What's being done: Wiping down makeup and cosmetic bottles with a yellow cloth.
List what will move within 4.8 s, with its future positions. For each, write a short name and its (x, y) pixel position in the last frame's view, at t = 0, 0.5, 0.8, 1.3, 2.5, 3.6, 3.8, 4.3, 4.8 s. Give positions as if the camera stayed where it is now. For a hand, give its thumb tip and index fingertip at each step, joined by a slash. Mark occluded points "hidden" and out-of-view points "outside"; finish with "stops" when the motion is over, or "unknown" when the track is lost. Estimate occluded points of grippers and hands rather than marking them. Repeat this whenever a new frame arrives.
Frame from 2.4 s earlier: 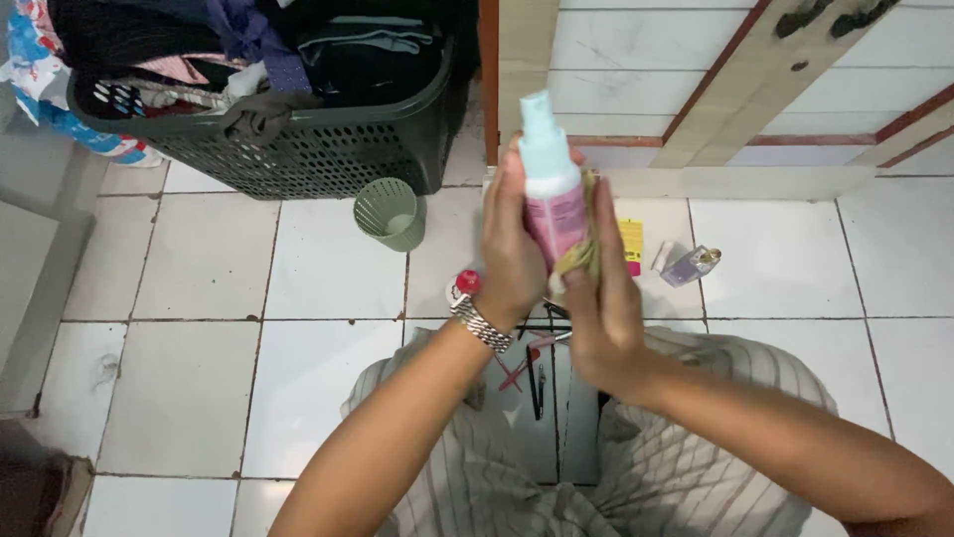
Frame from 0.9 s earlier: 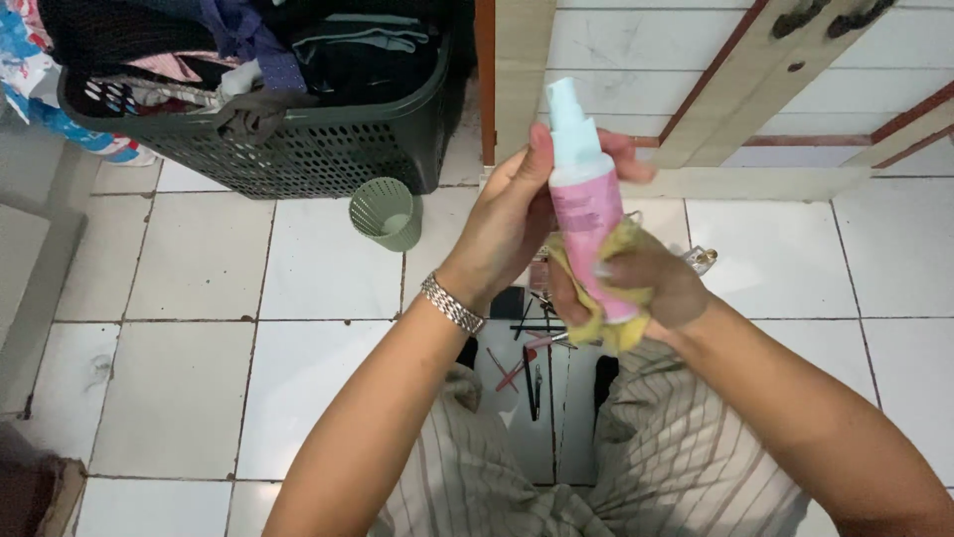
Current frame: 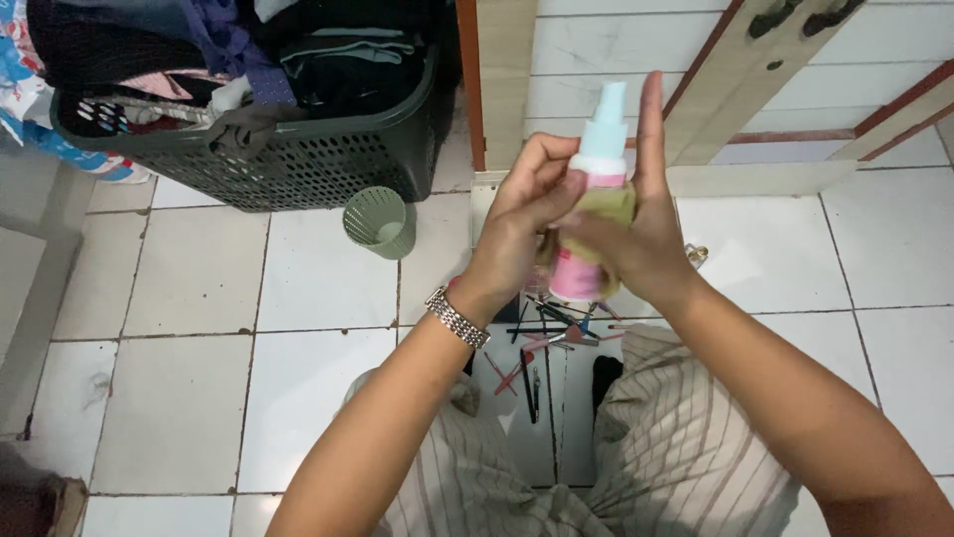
pink spray bottle with light blue nozzle: (592, 194) (612, 206) (608, 223) (600, 214) (580, 160) (555, 185) (554, 166) (513, 140) (536, 136)
yellow cloth: (602, 224) (634, 187) (656, 161) (657, 154) (560, 131) (577, 164) (580, 160) (549, 191) (583, 187)
left hand: (576, 175)/(591, 152) (607, 271)/(599, 216) (594, 292)/(588, 243) (582, 265)/(567, 227) (579, 224)/(546, 182) (554, 231)/(530, 197) (566, 225)/(537, 191) (498, 151)/(527, 147) (529, 156)/(532, 121)
right hand: (562, 221)/(669, 83) (605, 176)/(646, 94) (642, 123)/(659, 141) (613, 164)/(677, 49) (614, 130)/(584, 109) (580, 177)/(580, 99) (585, 163)/(587, 109) (541, 214)/(543, 143) (569, 176)/(554, 152)

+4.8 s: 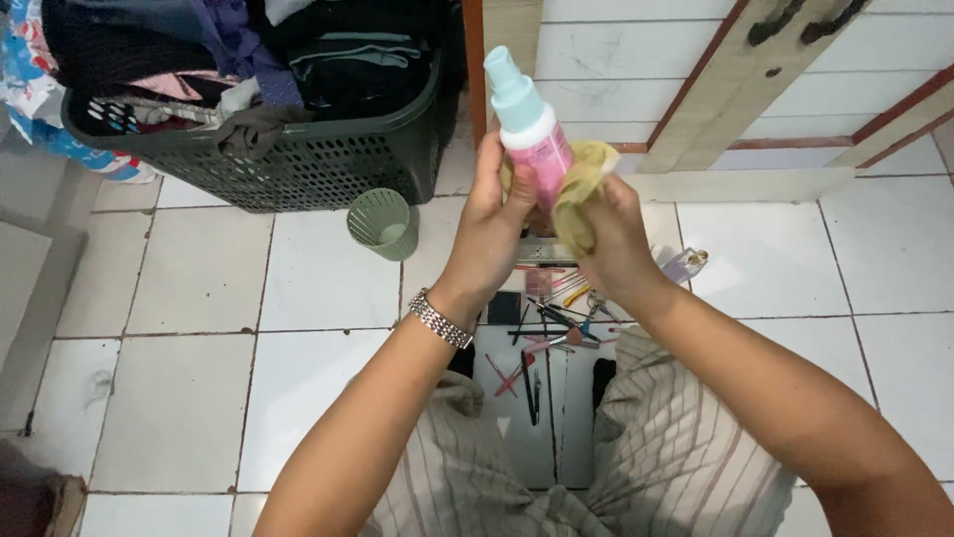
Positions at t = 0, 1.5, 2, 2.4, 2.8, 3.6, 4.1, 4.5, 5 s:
pink spray bottle with light blue nozzle: (535, 143) (496, 150) (523, 203) (478, 170) (547, 182) (527, 176) (555, 202) (508, 158) (493, 166)
yellow cloth: (581, 194) (565, 216) (599, 164) (517, 233) (569, 184) (548, 190) (577, 159) (527, 207) (522, 225)
left hand: (529, 163)/(532, 129) (537, 158)/(502, 131) (493, 145)/(532, 168) (441, 137)/(490, 160) (528, 171)/(545, 171) (507, 157)/(517, 171) (540, 179)/(545, 184) (501, 156)/(525, 166) (452, 141)/(482, 149)
right hand: (568, 183)/(553, 159) (526, 249)/(525, 226) (573, 181)/(612, 148) (512, 288)/(513, 262) (568, 193)/(559, 152) (569, 191)/(537, 207) (579, 165)/(559, 182) (547, 211)/(529, 161) (516, 234)/(547, 138)

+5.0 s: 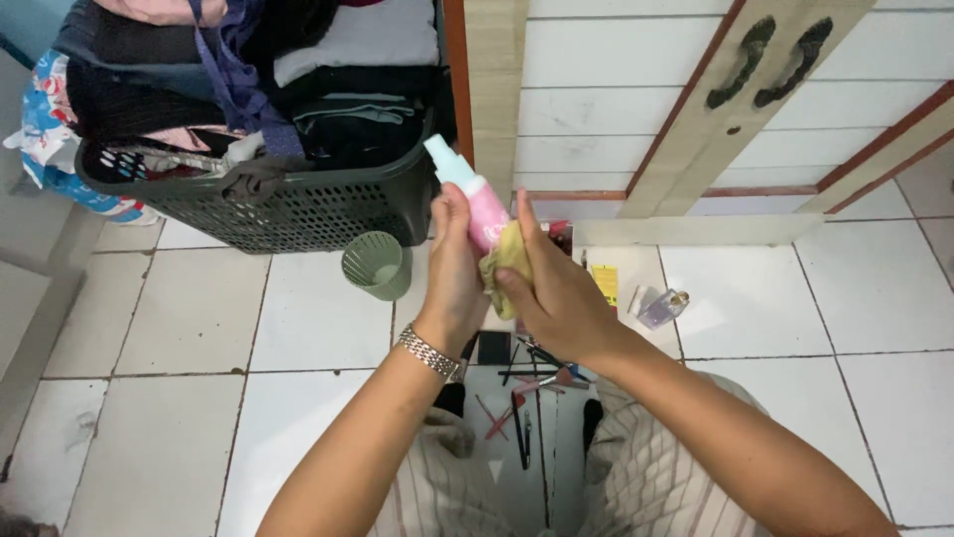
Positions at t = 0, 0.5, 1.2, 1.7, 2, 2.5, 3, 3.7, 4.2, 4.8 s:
pink spray bottle with light blue nozzle: (481, 212) (499, 204) (552, 230) (534, 242) (484, 215) (516, 236) (493, 232) (493, 239) (506, 233) (525, 252)
yellow cloth: (507, 265) (519, 250) (562, 277) (546, 190) (485, 284) (525, 223) (511, 253) (521, 259) (496, 298) (522, 260)
left hand: (444, 190)/(472, 196) (466, 188)/(493, 194) (556, 237)/(541, 191) (521, 200)/(530, 220) (445, 182)/(494, 206) (480, 188)/(531, 198) (452, 202)/(500, 210) (458, 210)/(502, 215) (479, 188)/(520, 216) (496, 199)/(542, 222)
right hand: (501, 273)/(528, 189) (523, 244)/(550, 178) (546, 226)/(519, 240) (552, 231)/(550, 177) (506, 308)/(471, 286) (552, 243)/(533, 217) (515, 280)/(515, 257) (516, 283)/(514, 253) (509, 323)/(489, 314) (537, 283)/(512, 273)

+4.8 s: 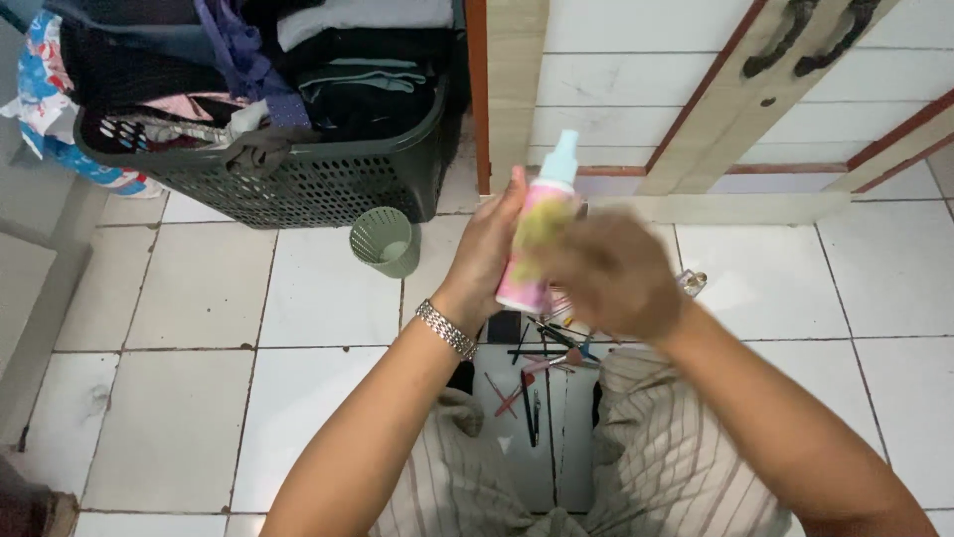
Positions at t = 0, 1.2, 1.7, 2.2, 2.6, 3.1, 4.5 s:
pink spray bottle with light blue nozzle: (541, 227) (560, 214) (551, 220) (558, 213) (557, 209) (556, 209) (567, 210)
yellow cloth: (540, 236) (594, 183) (589, 185) (654, 169) (508, 290) (500, 295) (595, 168)
left hand: (512, 169)/(560, 195) (540, 169)/(579, 200) (543, 180)/(574, 192) (541, 171)/(577, 192) (537, 173)/(564, 202) (537, 174)/(574, 202) (544, 174)/(579, 179)
right hand: (555, 260)/(529, 250) (610, 197)/(613, 177) (599, 207)/(594, 180) (656, 175)/(687, 182) (537, 308)/(522, 299) (545, 297)/(512, 290) (613, 207)/(597, 195)

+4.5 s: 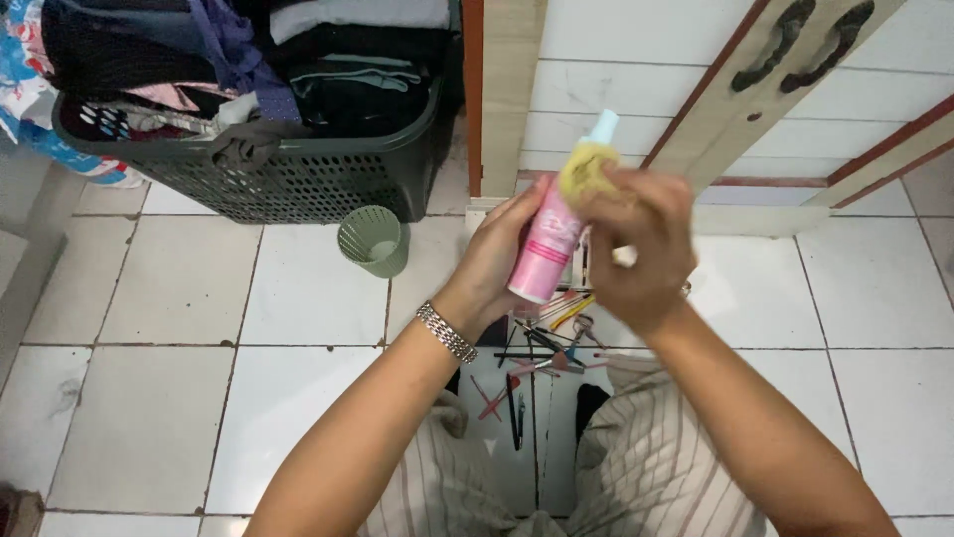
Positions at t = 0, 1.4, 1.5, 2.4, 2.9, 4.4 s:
pink spray bottle with light blue nozzle: (559, 216) (569, 223) (560, 213) (517, 190) (608, 244) (570, 215)
yellow cloth: (589, 176) (603, 178) (603, 176) (562, 267) (609, 177) (574, 184)
left hand: (537, 179)/(572, 186) (553, 192)/(583, 205) (538, 183)/(572, 197) (471, 163)/(523, 162) (606, 269)/(601, 207) (587, 246)/(554, 191)
right hand: (606, 215)/(591, 203) (609, 206)/(601, 201) (602, 209)/(600, 189) (547, 298)/(540, 302) (650, 189)/(653, 170) (622, 202)/(589, 175)

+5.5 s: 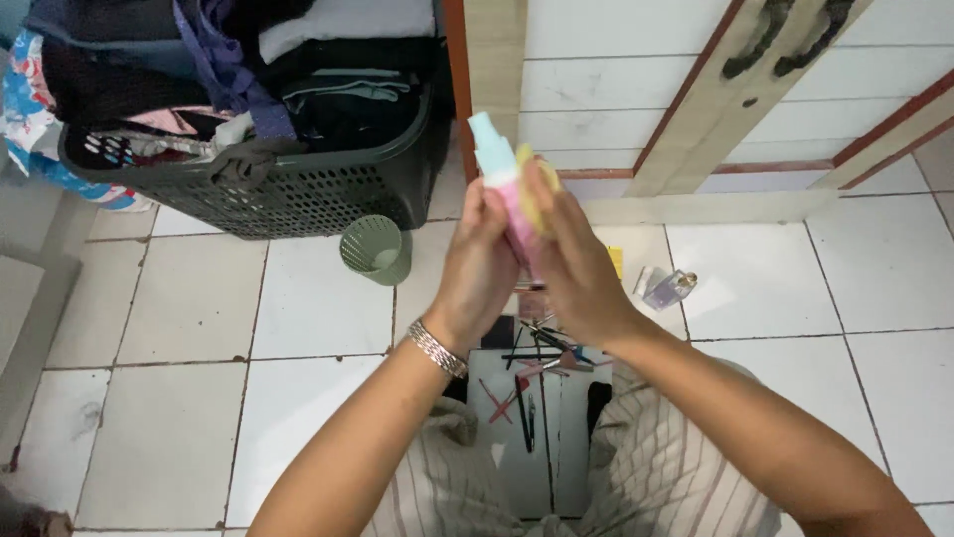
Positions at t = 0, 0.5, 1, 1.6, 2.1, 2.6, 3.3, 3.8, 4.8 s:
pink spray bottle with light blue nozzle: (510, 197) (554, 201) (622, 256) (621, 262) (617, 258) (618, 264) (620, 263) (643, 279) (505, 197)
yellow cloth: (537, 186) (587, 225) (526, 210) (517, 248) (533, 231) (537, 221) (516, 249) (537, 240) (521, 264)
left hand: (486, 188)/(514, 170) (564, 219)/(539, 162) (626, 277)/(653, 254) (616, 279)/(640, 251) (624, 282)/(643, 262) (612, 288)/(633, 244) (627, 300)/(633, 238) (648, 315)/(662, 254) (464, 178)/(522, 203)
right hand: (521, 244)/(518, 176) (607, 219)/(562, 186) (599, 215)/(579, 211) (576, 201)/(569, 207) (560, 190)/(552, 206) (575, 202)/(564, 217) (559, 198)/(540, 243) (590, 206)/(572, 233) (510, 314)/(479, 294)

